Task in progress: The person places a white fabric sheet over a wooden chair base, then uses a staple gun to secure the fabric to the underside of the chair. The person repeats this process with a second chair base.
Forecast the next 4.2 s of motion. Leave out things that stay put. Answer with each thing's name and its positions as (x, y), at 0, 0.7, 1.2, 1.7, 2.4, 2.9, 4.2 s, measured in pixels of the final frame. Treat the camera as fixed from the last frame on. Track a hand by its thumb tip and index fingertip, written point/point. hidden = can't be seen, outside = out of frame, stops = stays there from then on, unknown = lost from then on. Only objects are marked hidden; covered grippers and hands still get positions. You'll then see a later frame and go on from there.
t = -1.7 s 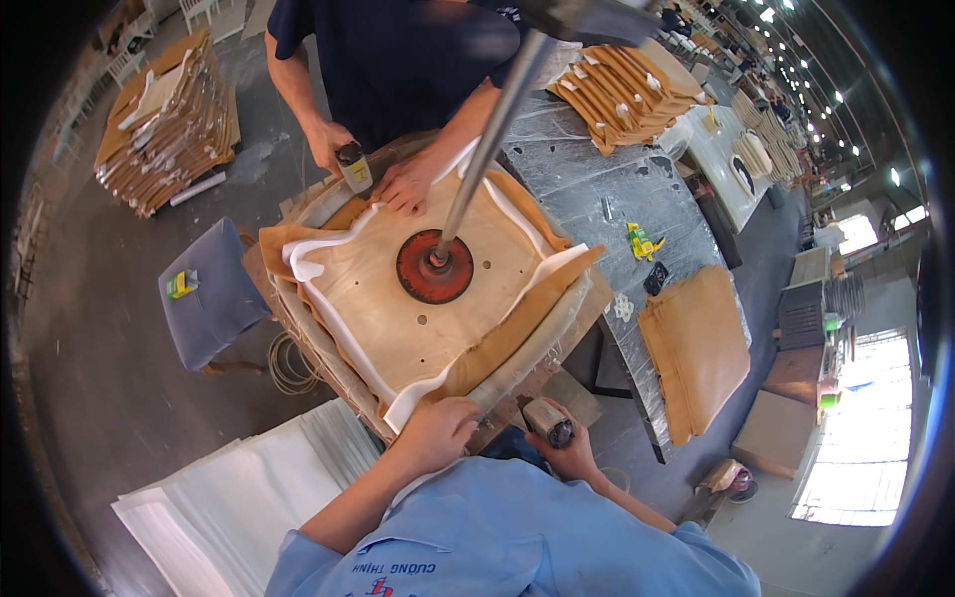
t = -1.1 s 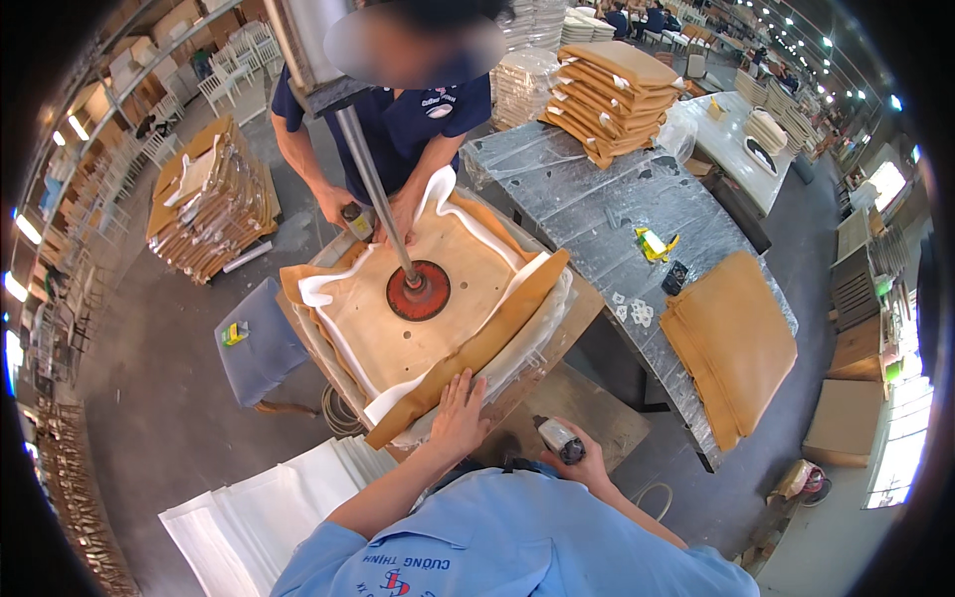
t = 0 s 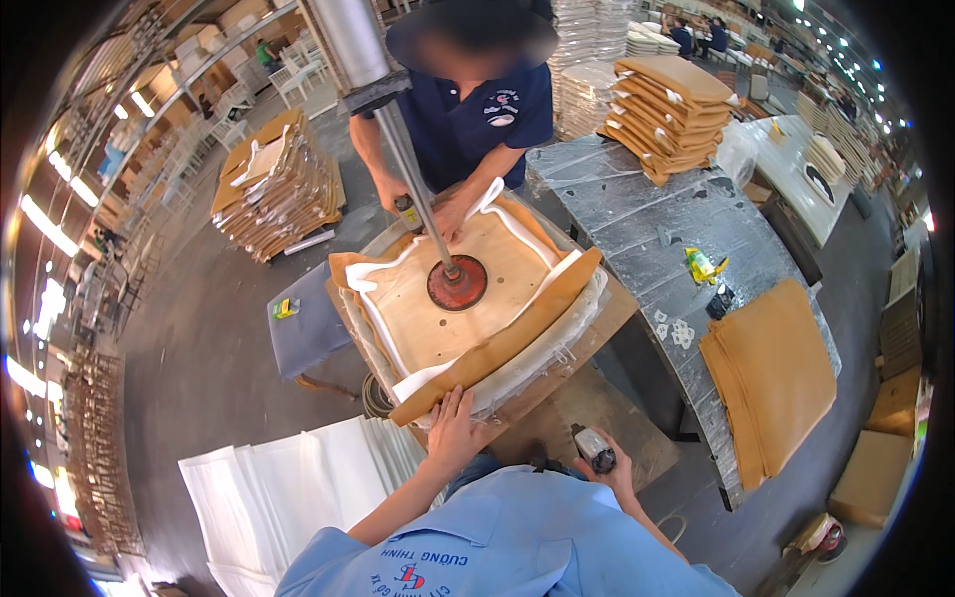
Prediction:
grey pneumatic staple gun: (592, 448) (561, 441) (532, 441) (503, 410) (505, 413) (525, 415) (568, 381)
left hand: (480, 424)/(469, 389) (389, 388)/(389, 377) (399, 389)/(404, 377) (398, 397)/(406, 379) (400, 399)/(407, 381) (418, 400)/(417, 373) (527, 367)/(521, 365)
right hand: (573, 461)/(592, 429) (541, 455)/(557, 421) (508, 453)/(529, 419) (481, 421)/(500, 393) (484, 423)/(504, 395) (502, 428)/(519, 398) (547, 392)/(557, 381)

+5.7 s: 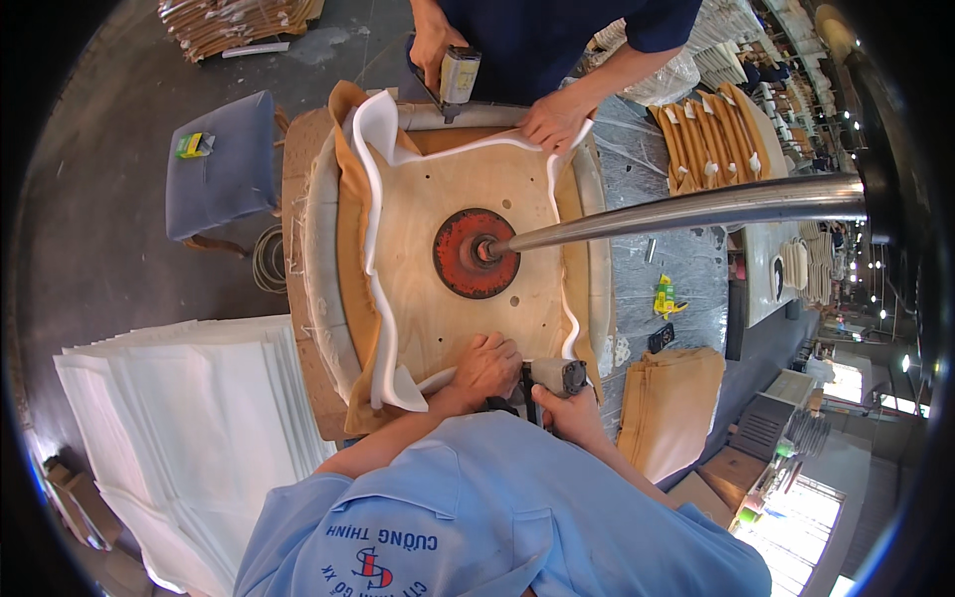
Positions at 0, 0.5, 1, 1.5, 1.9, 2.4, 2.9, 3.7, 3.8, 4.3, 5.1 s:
grey pneumatic staple gun: (554, 379) (552, 376) (544, 380) (537, 395) (490, 395) (515, 416) (552, 389) (547, 379) (545, 378) (537, 375) (523, 380)
left hand: (518, 371)/(513, 367) (516, 373)/(513, 367) (435, 391)/(428, 380) (448, 374)/(440, 371) (451, 373)/(444, 372) (470, 376)/(467, 362) (515, 373)/(506, 360) (512, 366)/(505, 359) (512, 365)/(505, 359) (506, 366)/(498, 360) (485, 370)/(486, 355)
right hand: (533, 389)/(540, 392) (530, 386)/(536, 387) (516, 385)/(529, 379) (507, 399)/(517, 392) (458, 403)/(466, 412) (488, 410)/(491, 409) (530, 394)/(534, 399) (523, 386)/(533, 384) (521, 386)/(530, 384) (515, 383)/(524, 383) (499, 388)/(510, 392)

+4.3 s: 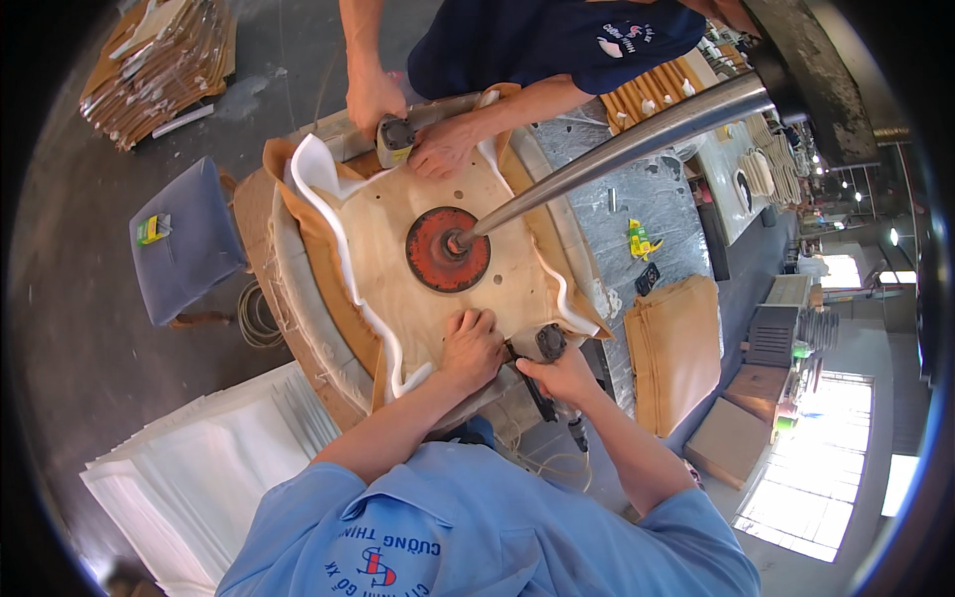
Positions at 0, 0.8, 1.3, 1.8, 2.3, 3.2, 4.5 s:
grey pneumatic staple gun: (537, 349) (525, 358) (522, 360) (519, 362) (517, 366) (507, 364) (616, 318)
left hand: (506, 350)/(497, 346) (488, 358)/(485, 345) (481, 356)/(481, 343) (479, 352)/(480, 342) (475, 356)/(476, 348) (475, 402)/(473, 377) (458, 422)/(465, 379)
right hand: (519, 363)/(527, 360) (506, 371)/(517, 372) (502, 376)/(514, 377) (496, 379)/(508, 379) (493, 383)/(504, 380) (483, 383)/(494, 382) (613, 297)/(615, 297)

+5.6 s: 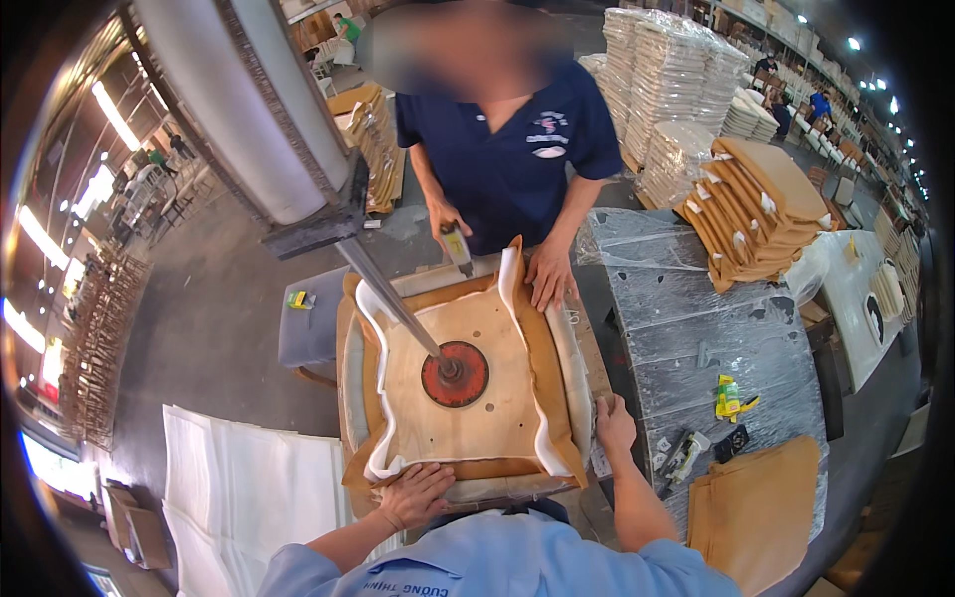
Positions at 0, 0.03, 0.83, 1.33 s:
right hand: (601, 397)/(613, 393) (601, 397)/(614, 393) (603, 400)/(619, 390) (615, 538)/(621, 535)

